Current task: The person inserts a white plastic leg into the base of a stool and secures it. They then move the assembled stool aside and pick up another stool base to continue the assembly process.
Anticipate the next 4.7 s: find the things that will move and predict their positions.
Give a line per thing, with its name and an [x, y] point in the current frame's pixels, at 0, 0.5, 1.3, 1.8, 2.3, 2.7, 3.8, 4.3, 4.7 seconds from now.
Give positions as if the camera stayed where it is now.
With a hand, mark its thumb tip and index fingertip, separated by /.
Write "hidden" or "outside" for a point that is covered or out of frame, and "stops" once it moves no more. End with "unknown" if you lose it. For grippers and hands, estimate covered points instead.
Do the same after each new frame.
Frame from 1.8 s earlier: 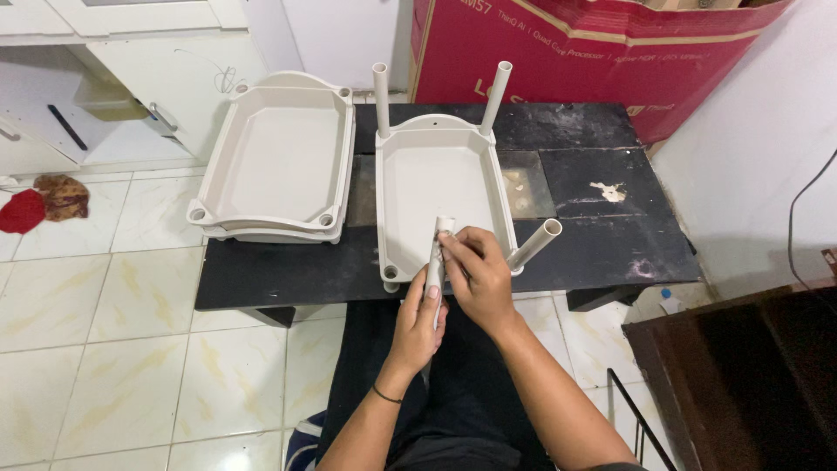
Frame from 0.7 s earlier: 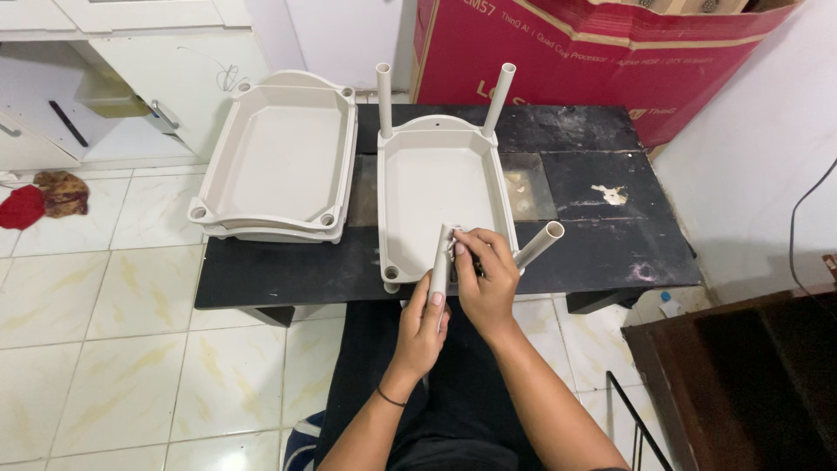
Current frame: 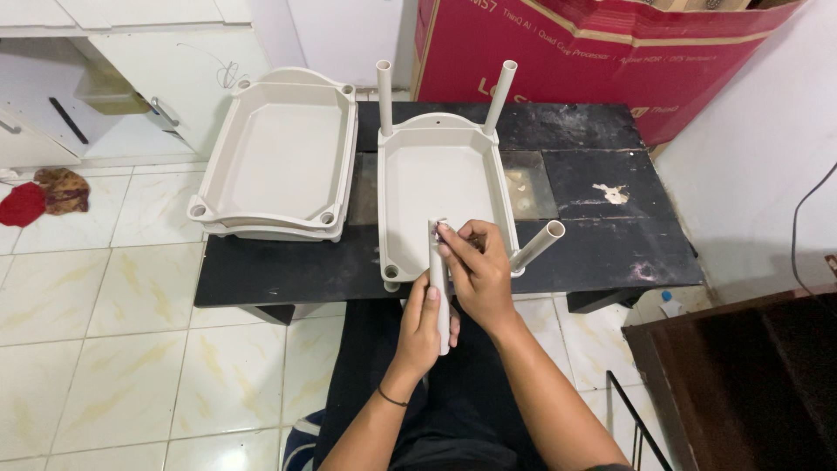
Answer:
white plastic tube leg: [439, 285] [439, 294] [442, 304] [449, 311] stops
small metal cutter tool: [446, 235] [448, 249] [461, 257] [476, 253] [465, 259] [477, 257] [466, 266] stops
left hand: [432, 285]/[448, 266] [430, 293]/[432, 260] [426, 296]/[440, 297] [432, 302]/[445, 306] [434, 300]/[442, 295] [446, 305]/[445, 288] [453, 309]/[445, 267] [436, 304]/[441, 269] [444, 305]/[442, 268]
right hand: [444, 248]/[442, 225] [449, 262]/[448, 239] [455, 262]/[457, 244] [466, 259]/[469, 241] [458, 265]/[459, 247] [467, 264]/[469, 247] [459, 272]/[460, 253] stops

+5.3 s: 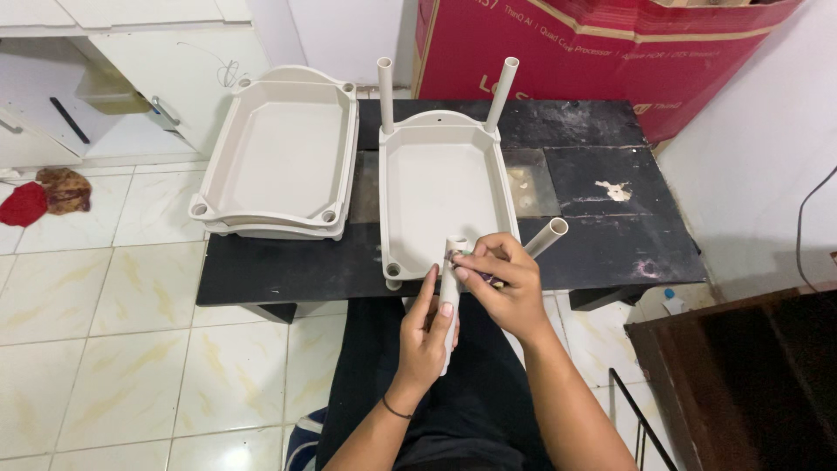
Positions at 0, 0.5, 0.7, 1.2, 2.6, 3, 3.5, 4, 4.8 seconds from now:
small metal cutter tool: [467, 264] [468, 258] [468, 260] [468, 263] [463, 271] [462, 271] [454, 255] [453, 262] [449, 262]
left hand: [447, 306]/[436, 267] [447, 304]/[448, 270] [449, 306]/[448, 273] [452, 306]/[448, 272] [446, 306]/[454, 285] [443, 304]/[447, 280] [436, 300]/[434, 274] stops
right hand: [458, 272]/[457, 255] [458, 265]/[457, 250] [457, 267]/[458, 251] [460, 266]/[466, 250] [454, 273]/[460, 258] [452, 268]/[456, 254] [446, 256]/[450, 240] stops

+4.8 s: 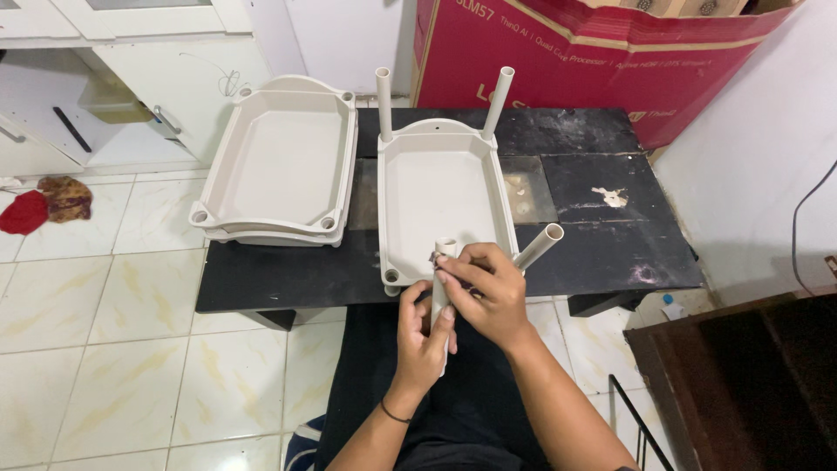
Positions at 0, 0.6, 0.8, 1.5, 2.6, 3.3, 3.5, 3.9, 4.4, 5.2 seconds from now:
small metal cutter tool: [451, 268] [457, 262] [464, 257] [457, 257] [459, 256] [461, 254] [456, 262] [466, 252] [455, 257] [458, 252]
left hand: [449, 309]/[434, 281] [430, 303]/[434, 281] [434, 302]/[447, 280] [440, 302]/[446, 277] [447, 310]/[439, 280] [449, 308]/[440, 280] stops
right hand: [446, 268]/[447, 252] [451, 265]/[453, 249] [456, 260]/[460, 244] [450, 259]/[453, 243] [457, 257]/[458, 242] [457, 258]/[458, 242] [450, 265]/[451, 250] [459, 257]/[462, 242] [449, 265]/[452, 249] [452, 262]/[452, 244]

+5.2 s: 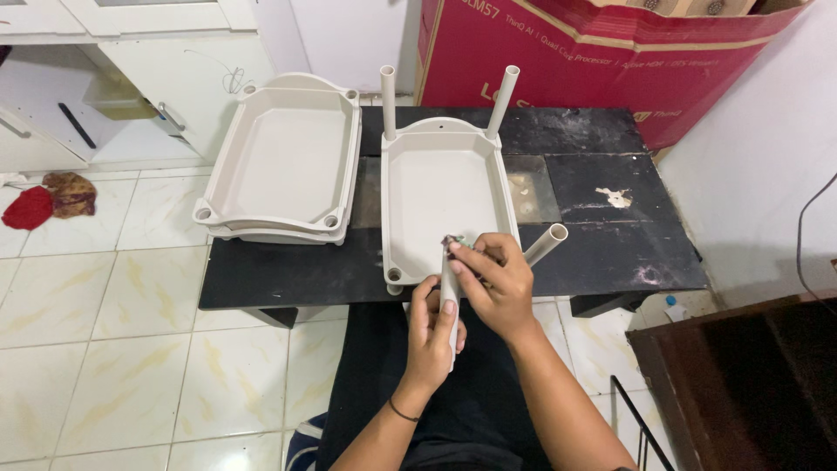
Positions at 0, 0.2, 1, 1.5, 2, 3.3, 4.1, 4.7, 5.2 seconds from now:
left hand: [448, 302]/[444, 276] [424, 296]/[443, 275] [433, 295]/[460, 295] [431, 294]/[458, 299] [436, 295]/[460, 298] [442, 297]/[455, 293] stops
right hand: [455, 261]/[456, 243] [452, 262]/[453, 245] [452, 267]/[450, 247] [450, 278]/[442, 258] [464, 258]/[461, 241] [453, 264]/[452, 245] [459, 262]/[458, 242] [457, 267]/[455, 247] [453, 269]/[453, 249]

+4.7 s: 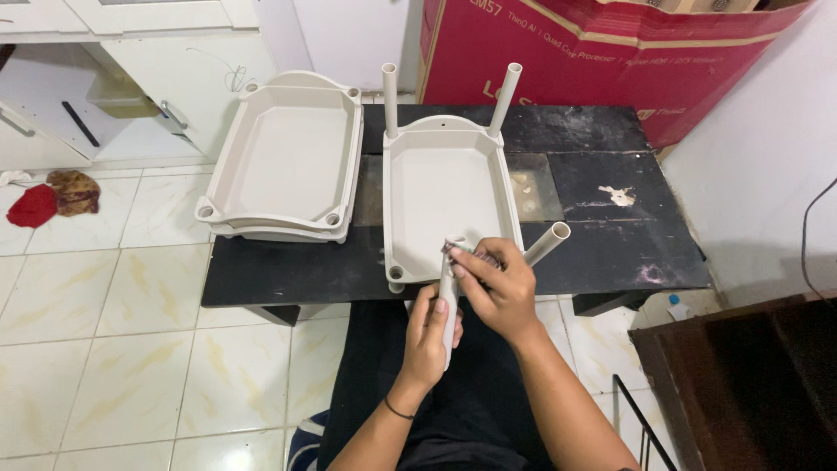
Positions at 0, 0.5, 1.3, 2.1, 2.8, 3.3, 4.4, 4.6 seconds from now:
small metal cutter tool: [467, 254] [465, 256] [469, 251] [470, 250] [468, 251] [464, 257] [467, 268] [457, 278]
right hand: [458, 267]/[456, 248] [454, 270]/[454, 250] [460, 264]/[457, 245] [460, 263]/[458, 243] [457, 265]/[457, 245] [454, 270]/[452, 249] [464, 271]/[471, 259] [453, 285]/[458, 271]

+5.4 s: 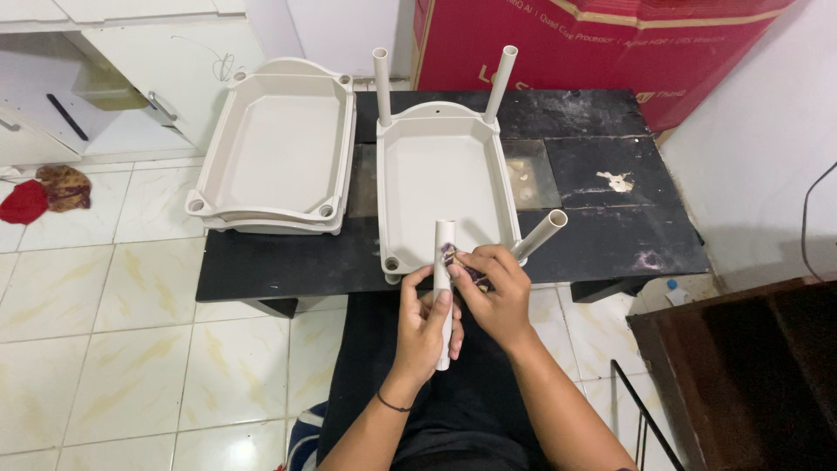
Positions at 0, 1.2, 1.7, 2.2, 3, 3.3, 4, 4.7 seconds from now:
small metal cutter tool: [460, 263] [459, 257] [445, 271] [445, 274] [445, 275] [447, 268] [454, 263] [458, 265]
left hand: [446, 291]/[440, 269] [428, 284]/[448, 263] [423, 283]/[439, 264] [432, 287]/[433, 275] [424, 283]/[442, 272] [429, 284]/[450, 272] [427, 286]/[454, 273] [425, 287]/[452, 280]
right hand: [453, 266]/[461, 255] [452, 264]/[458, 250] [440, 278]/[443, 262] [440, 280]/[444, 266] [440, 282]/[443, 266] [445, 276]/[447, 260] [451, 270]/[456, 257] [453, 269]/[459, 257]

